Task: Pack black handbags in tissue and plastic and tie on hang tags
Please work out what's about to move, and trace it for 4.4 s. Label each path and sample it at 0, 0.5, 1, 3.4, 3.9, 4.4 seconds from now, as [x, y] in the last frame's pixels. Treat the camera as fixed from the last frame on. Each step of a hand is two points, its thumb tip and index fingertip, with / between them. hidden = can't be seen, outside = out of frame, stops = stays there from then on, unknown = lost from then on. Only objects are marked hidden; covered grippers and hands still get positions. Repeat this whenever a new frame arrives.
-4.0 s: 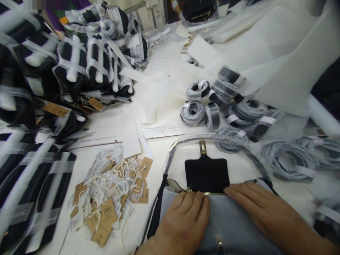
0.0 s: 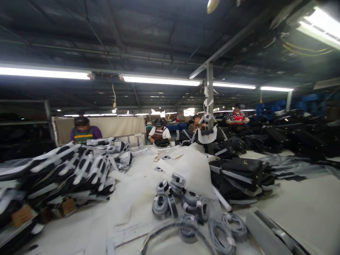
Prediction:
white rectangular foam pad: [96, 239] [96, 239] [96, 239] [96, 239] [87, 239] [111, 225]

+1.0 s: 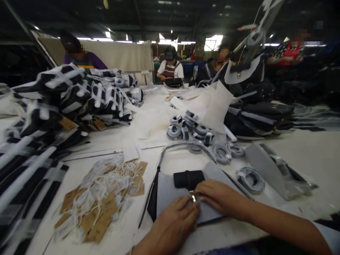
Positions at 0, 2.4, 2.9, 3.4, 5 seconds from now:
black handbag with tissue-covered flap: [191, 195] hidden hidden [194, 192] [197, 200]
white rectangular foam pad: [130, 147] [130, 147] [120, 143] [136, 135] [199, 203]
right hand: [202, 202]/[196, 198] [130, 140]/[133, 138] [123, 149]/[127, 142] [150, 142]/[143, 132] [209, 216]/[195, 201]

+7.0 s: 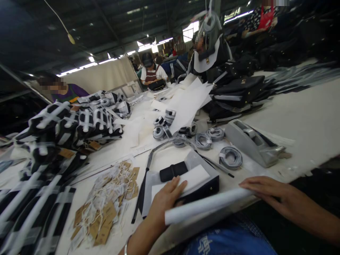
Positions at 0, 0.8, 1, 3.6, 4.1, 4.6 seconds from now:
white rectangular foam pad: [180, 184] [181, 185] [180, 187] [180, 187] [175, 187] [169, 187]
white foam tube: [208, 205] [196, 193] hidden hidden hidden [189, 181]
left hand: [178, 201]/[186, 184] [178, 199]/[187, 185] [180, 199]/[189, 187] [187, 195]/[191, 186] unknown
right hand: [255, 195]/[242, 186] [218, 193]/[206, 188] [215, 186]/[199, 185] [218, 170]/[226, 183] unknown

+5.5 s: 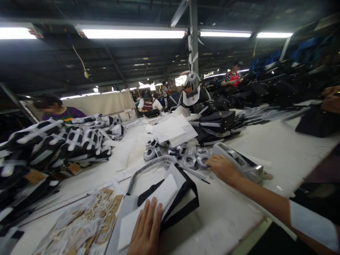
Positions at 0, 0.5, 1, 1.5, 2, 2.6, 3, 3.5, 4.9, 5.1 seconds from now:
black handbag with tissue-covered flap: [158, 209] [157, 207] [154, 207] [154, 207] [157, 206] [151, 206] [152, 205] [151, 202] [161, 206] [163, 208]
white rectangular foam pad: [149, 211] [148, 211] [148, 210] [147, 210] [152, 207] [144, 205] [144, 208] [143, 205] [156, 208] [162, 208]
coiled wrapped shoulder strap: [205, 161] [205, 165] [205, 165] [205, 165] [205, 165] [204, 190] [204, 166] [205, 152] stops
translucent wrapping strip: [244, 195] [243, 195] [245, 195] [244, 204] [230, 190] [215, 219] [212, 213] [204, 217] [207, 253] outside
left hand: [154, 223]/[160, 208] [154, 223]/[159, 206] [151, 223]/[158, 205] [152, 224]/[158, 206] [152, 224]/[160, 205] [151, 221]/[151, 203] [151, 222]/[152, 205] [151, 220]/[149, 204] [161, 223]/[167, 205] [167, 226]/[175, 211]
right hand: [211, 168]/[206, 168] [226, 179]/[223, 177] [224, 171]/[224, 174] [224, 177]/[223, 181] [222, 178]/[220, 178] [209, 208]/[204, 200] [210, 175]/[204, 170] [201, 234]/[196, 201] [188, 224]/[183, 217] [201, 254]/[195, 253]

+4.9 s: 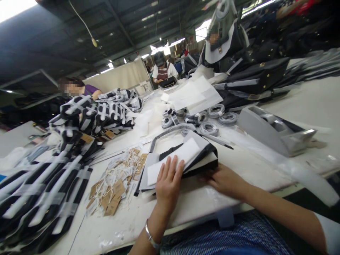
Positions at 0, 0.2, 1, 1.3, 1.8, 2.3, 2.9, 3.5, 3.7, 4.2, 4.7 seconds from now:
black handbag with tissue-covered flap: [178, 161] [180, 163] [183, 167] stops
white rectangular foam pad: [173, 162] [178, 163] [187, 169] [186, 168] stops
translucent wrapping strip: [218, 197] [217, 198] [192, 139] [186, 135] [189, 131] [206, 161] [207, 166] [208, 172] [211, 170] [208, 168] [211, 175]
left hand: [177, 173]/[182, 161] [183, 176]/[190, 165] [194, 179]/[198, 170] [194, 179]/[198, 170] [194, 179]/[198, 169] [193, 177]/[197, 166] [195, 175]/[198, 166] [198, 176]/[205, 166] stops
right hand: [202, 177]/[198, 172] [212, 196]/[207, 195] [187, 140]/[190, 137] [187, 140]/[191, 140] [188, 126]/[188, 131] [217, 166]/[202, 162] [218, 169]/[204, 167] [195, 150]/[188, 146] [192, 154]/[188, 148] [202, 151]/[194, 148] [227, 180]/[210, 177]

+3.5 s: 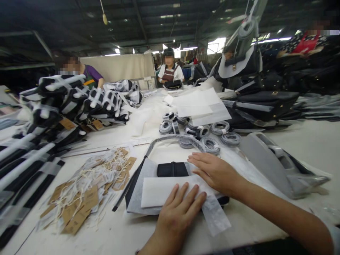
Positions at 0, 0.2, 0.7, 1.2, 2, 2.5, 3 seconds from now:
translucent wrapping strip: [208, 205] [210, 202] [209, 200] [211, 210] [219, 236] [213, 203] [212, 202]
right hand: [196, 172]/[188, 164] [188, 173]/[184, 164] [204, 175]/[193, 168] [228, 220]/[210, 213] outside [213, 201]/[207, 192] [228, 218]/[217, 208]

